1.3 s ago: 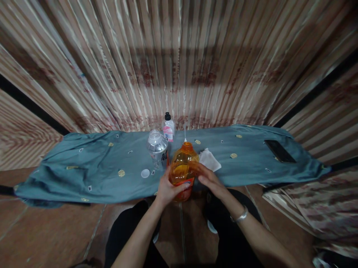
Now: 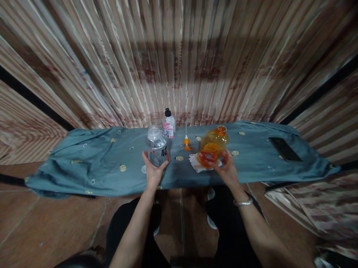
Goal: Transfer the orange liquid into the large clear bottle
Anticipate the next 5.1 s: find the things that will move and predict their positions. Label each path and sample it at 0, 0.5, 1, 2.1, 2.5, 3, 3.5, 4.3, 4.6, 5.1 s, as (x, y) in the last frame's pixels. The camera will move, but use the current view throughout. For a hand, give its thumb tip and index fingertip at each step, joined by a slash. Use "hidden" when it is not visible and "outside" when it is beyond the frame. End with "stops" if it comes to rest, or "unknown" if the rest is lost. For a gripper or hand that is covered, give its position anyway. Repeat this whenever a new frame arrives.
large clear bottle with orange label: (157, 147) (157, 144) (161, 143) (177, 150) (178, 144) stops
left hand: (168, 160)/(144, 149) (160, 151)/(156, 148) (167, 159)/(152, 146) (162, 158)/(166, 156) (160, 151)/(164, 149) (159, 155)/(161, 154) (157, 155)/(159, 154) (157, 153)/(159, 153) (156, 151)/(159, 151) (157, 149)/(158, 149)
right hand: (209, 162)/(223, 148) (164, 168)/(175, 141) (153, 149)/(164, 136) (208, 155)/(224, 134) (206, 151)/(216, 141) (205, 152)/(215, 139) (201, 152)/(209, 140) stops

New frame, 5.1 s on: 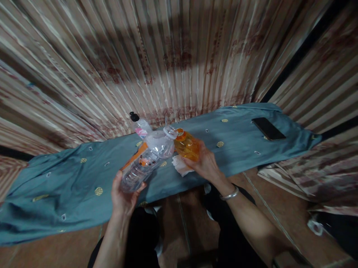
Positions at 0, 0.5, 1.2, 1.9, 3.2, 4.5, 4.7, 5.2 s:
left hand: (125, 168)/(129, 166) (124, 168)/(129, 166) (126, 171)/(127, 167) (121, 171)/(124, 166) (120, 172)/(127, 165) (114, 176)/(126, 166) stops

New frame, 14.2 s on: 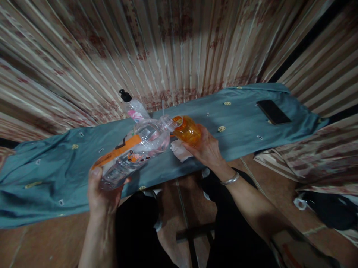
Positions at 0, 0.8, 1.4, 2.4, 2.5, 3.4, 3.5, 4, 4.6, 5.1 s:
large clear bottle with orange label: (136, 153) (135, 154) (135, 155) (137, 153) (137, 153) (136, 155) (136, 154) (133, 156) stops
left hand: (100, 168)/(116, 155) (100, 168)/(114, 156) (99, 171)/(116, 154) (104, 168)/(116, 158) (104, 168)/(115, 157) (102, 169)/(115, 157) (102, 170)/(114, 157) (98, 171)/(109, 158) stops

